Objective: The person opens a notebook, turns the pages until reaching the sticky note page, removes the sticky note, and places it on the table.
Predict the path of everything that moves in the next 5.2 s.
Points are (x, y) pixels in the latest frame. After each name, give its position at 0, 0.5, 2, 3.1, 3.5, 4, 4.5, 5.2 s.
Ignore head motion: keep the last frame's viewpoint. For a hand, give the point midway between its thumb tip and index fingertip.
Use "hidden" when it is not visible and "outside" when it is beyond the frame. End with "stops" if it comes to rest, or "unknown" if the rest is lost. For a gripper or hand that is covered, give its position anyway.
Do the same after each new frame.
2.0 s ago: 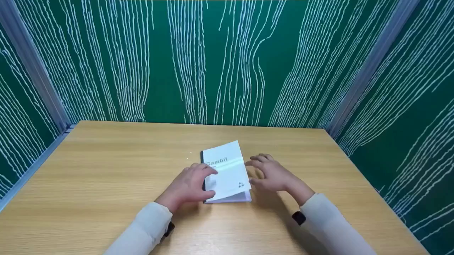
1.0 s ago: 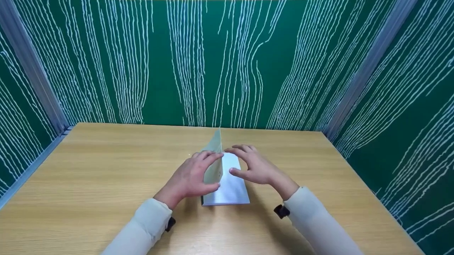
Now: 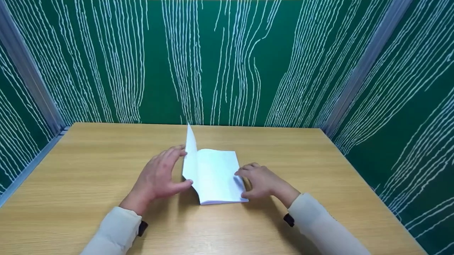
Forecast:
white notebook: (209, 176) (203, 176) (200, 176) stops
left hand: (199, 165) (190, 165) (176, 167) (169, 169) (171, 169) (172, 166) (172, 165) (174, 161)
right hand: (246, 184) (244, 188) (236, 156) (235, 156) (235, 156) (234, 150) (226, 148) (207, 160)

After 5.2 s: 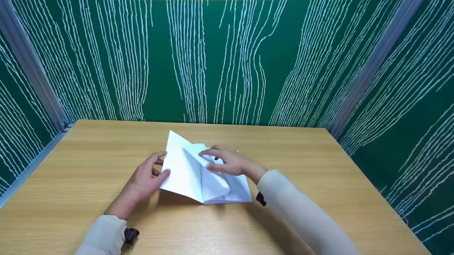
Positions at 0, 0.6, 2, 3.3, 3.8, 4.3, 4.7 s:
right hand: (211, 160) (213, 161) (242, 157) (236, 152) (226, 155) (217, 160) (212, 166)

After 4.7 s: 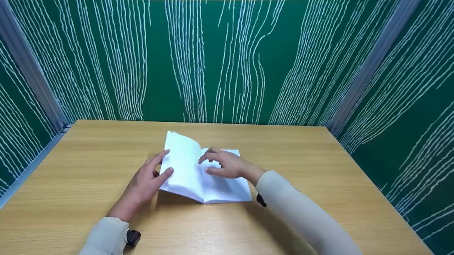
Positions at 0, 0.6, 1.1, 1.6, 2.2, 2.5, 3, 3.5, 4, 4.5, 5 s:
right hand: (212, 165) (228, 156) (240, 154) (241, 156) (241, 156) (241, 157) (242, 155) (240, 148) (234, 146) (227, 149) (220, 154)

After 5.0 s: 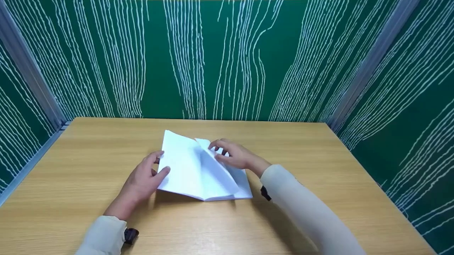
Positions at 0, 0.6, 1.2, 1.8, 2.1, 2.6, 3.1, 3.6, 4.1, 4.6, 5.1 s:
right hand: (220, 151) (214, 162) (214, 161) (240, 149) (243, 150) (243, 152) (243, 152) (241, 153) (237, 149) (234, 144) (237, 151)

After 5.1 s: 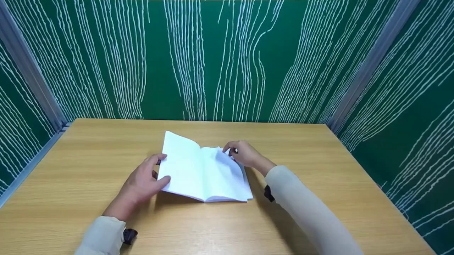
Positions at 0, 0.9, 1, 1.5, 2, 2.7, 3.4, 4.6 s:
right hand: (237, 152) (217, 157) (216, 159) (215, 160) (242, 149) (243, 155) (242, 155) (240, 152)

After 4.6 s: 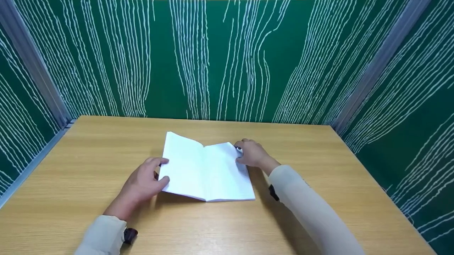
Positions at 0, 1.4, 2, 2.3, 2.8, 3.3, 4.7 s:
right hand: (243, 153) (220, 160) (215, 163) (213, 167) (232, 157) (245, 154) (245, 156)

